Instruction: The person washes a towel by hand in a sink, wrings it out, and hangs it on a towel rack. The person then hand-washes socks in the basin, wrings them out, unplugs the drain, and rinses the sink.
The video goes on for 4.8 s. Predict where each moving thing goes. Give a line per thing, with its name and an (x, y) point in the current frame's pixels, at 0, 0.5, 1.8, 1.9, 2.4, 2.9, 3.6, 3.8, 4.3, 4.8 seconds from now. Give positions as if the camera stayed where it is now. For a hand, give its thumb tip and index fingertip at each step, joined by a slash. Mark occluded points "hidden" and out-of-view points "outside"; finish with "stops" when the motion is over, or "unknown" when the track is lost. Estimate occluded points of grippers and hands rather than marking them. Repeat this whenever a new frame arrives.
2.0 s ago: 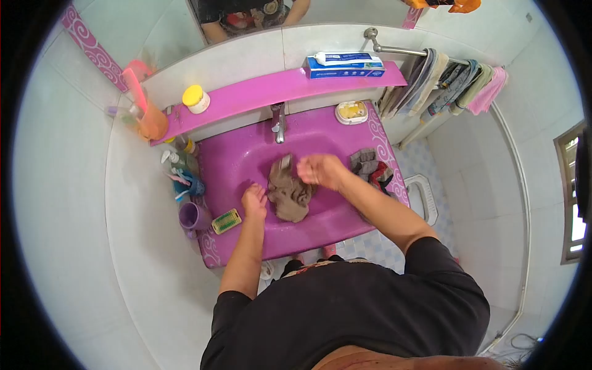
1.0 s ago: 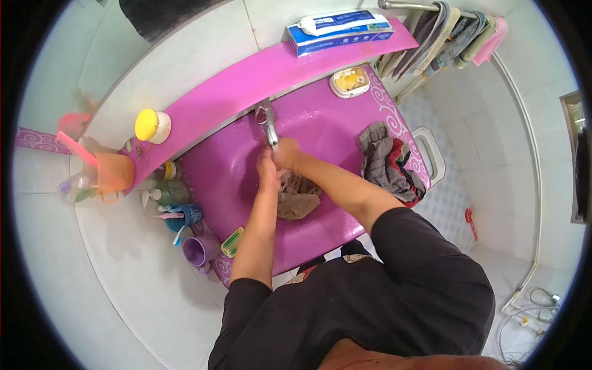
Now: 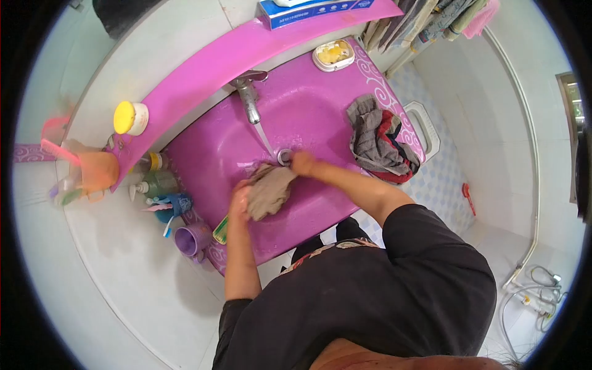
brown towel: (269, 190) (252, 185) (277, 159) (288, 171) (282, 156) (282, 166) (290, 174) (292, 164) (284, 183) (281, 173)
left hand: (252, 188)/(256, 180) (234, 193)/(233, 180) (264, 162)/(278, 153) (265, 163)/(277, 156) (263, 178)/(250, 176) (258, 161)/(275, 152) (253, 173)/(251, 172) (250, 164)/(263, 162) (264, 161)/(273, 155) (278, 174)/(260, 163)
right hand: (290, 167)/(288, 162) (284, 184)/(280, 166) (259, 177)/(262, 164) (277, 150)/(282, 140) (294, 165)/(288, 149) (254, 195)/(253, 179) (292, 155)/(291, 143) (268, 179)/(267, 171) (274, 157)/(279, 156) (288, 159)/(287, 149)

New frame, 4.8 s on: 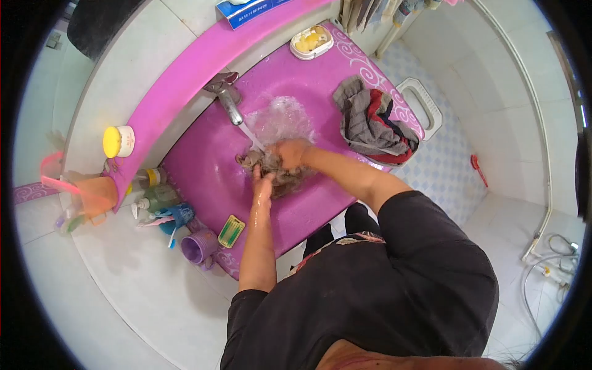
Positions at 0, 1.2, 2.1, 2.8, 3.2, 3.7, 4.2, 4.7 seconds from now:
brown towel: (275, 169) (275, 176) (269, 155) (289, 171) (277, 162) (281, 160) (276, 163) (269, 156)
left hand: (272, 172)/(255, 163) (254, 181)/(254, 185) (234, 171)/(233, 169) (258, 162)/(255, 163) (269, 170)/(264, 164) (251, 155)/(256, 153) (258, 164)/(248, 162) (233, 157)/(239, 152)
right hand: (279, 154)/(278, 144) (268, 136)/(272, 135) (289, 123)/(281, 115) (289, 143)/(292, 137) (252, 193)/(246, 179) (280, 126)/(285, 124) (286, 143)/(283, 133) (272, 145)/(268, 142)

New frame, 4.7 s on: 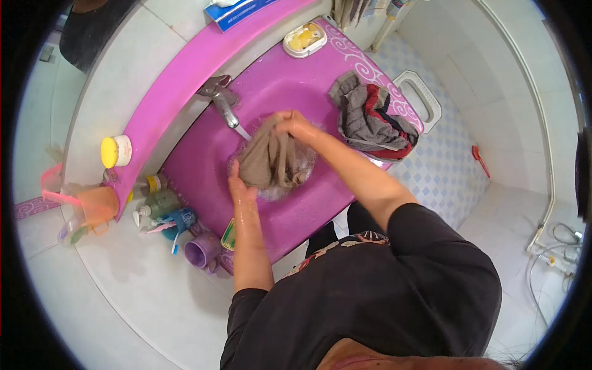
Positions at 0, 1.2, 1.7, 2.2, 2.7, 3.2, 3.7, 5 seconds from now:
brown towel: (267, 157) (282, 166) (295, 164) (286, 181) (275, 158) (274, 169) (278, 169) (271, 160)
left hand: (231, 160)/(237, 154) (259, 157)/(270, 151) (266, 164)/(271, 159) (250, 169)/(258, 159) (263, 170)/(253, 167) (258, 166)/(269, 159) (251, 172)/(252, 164) (247, 165)/(260, 153)
right hand: (269, 146)/(265, 144) (266, 146)/(267, 145) (253, 187)/(257, 185) (262, 161)/(267, 156) (290, 154)/(289, 149) (249, 213)/(247, 204) (280, 127)/(280, 112) (250, 189)/(249, 181)

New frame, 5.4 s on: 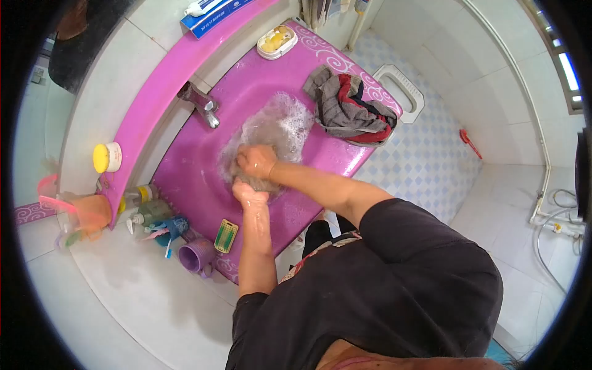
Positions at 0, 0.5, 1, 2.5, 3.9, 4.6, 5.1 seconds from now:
brown towel: (258, 180) (262, 166) (266, 170) (261, 154) (267, 157) (269, 145) (260, 149)
left hand: (237, 169)/(244, 156) (238, 163)/(241, 157) (244, 163)/(249, 151) (264, 166)/(254, 154) (237, 166)/(246, 157) (242, 152)/(244, 152) (242, 162)/(249, 152)
right hand: (236, 172)/(237, 167) (259, 147)/(260, 149) (245, 186)/(242, 174) (265, 133)/(267, 131) (240, 171)/(244, 165) (264, 125)/(255, 120) (247, 159)/(252, 159)

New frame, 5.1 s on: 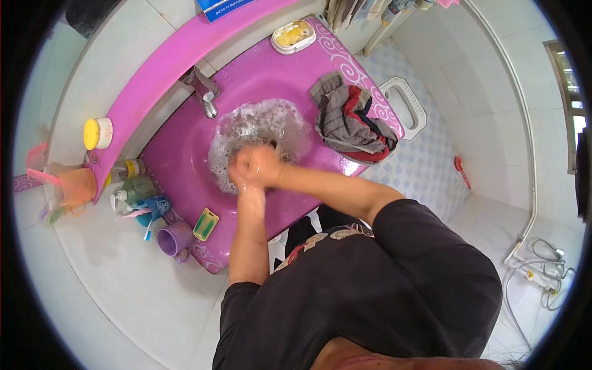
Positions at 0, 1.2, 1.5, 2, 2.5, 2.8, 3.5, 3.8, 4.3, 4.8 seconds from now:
brown towel: (254, 148) (234, 158) (261, 157) (268, 151) (228, 161) (261, 160) (262, 171) (261, 180) (238, 148) (228, 155)
left hand: (234, 158)/(242, 148) (212, 152)/(218, 141) (233, 160)/(237, 151) (238, 168)/(249, 155) (214, 148)/(221, 141) (232, 152)/(243, 143) (239, 155)/(252, 145) (236, 165)/(244, 154) (254, 165)/(242, 163) (195, 159)/(192, 148)
right hand: (240, 157)/(244, 157) (259, 164)/(251, 150) (262, 127)/(257, 121) (237, 165)/(242, 165) (261, 165)/(267, 162) (253, 134)/(254, 131) (242, 155)/(246, 156) (243, 163)/(246, 161) (268, 145)/(269, 136) (267, 156)/(271, 141)

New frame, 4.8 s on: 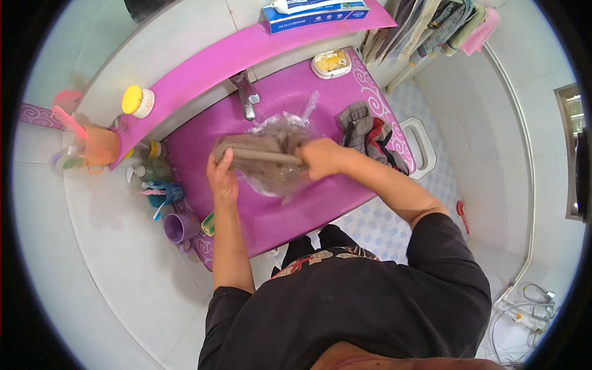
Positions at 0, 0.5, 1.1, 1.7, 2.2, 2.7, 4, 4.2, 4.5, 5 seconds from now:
brown towel: (262, 155) (282, 167) (288, 173) (282, 171) (289, 165) (287, 179) (276, 185) (276, 193) (278, 181) (256, 171)
left hand: (231, 152)/(228, 141) (253, 176)/(262, 164) (268, 158)/(273, 157) (264, 168)/(268, 161) (256, 168)/(268, 160) (269, 167)/(278, 165) (253, 171)/(264, 163) (251, 172)/(264, 163) (249, 166)/(265, 160) (222, 156)/(229, 151)
right hand: (297, 164)/(302, 152) (268, 165)/(269, 157) (282, 153)/(287, 149) (260, 186)/(262, 176) (258, 172)/(261, 170) (283, 148)/(284, 148) (250, 205)/(249, 192) (258, 177)/(262, 170) (286, 149)/(285, 144) (292, 166)/(287, 163)

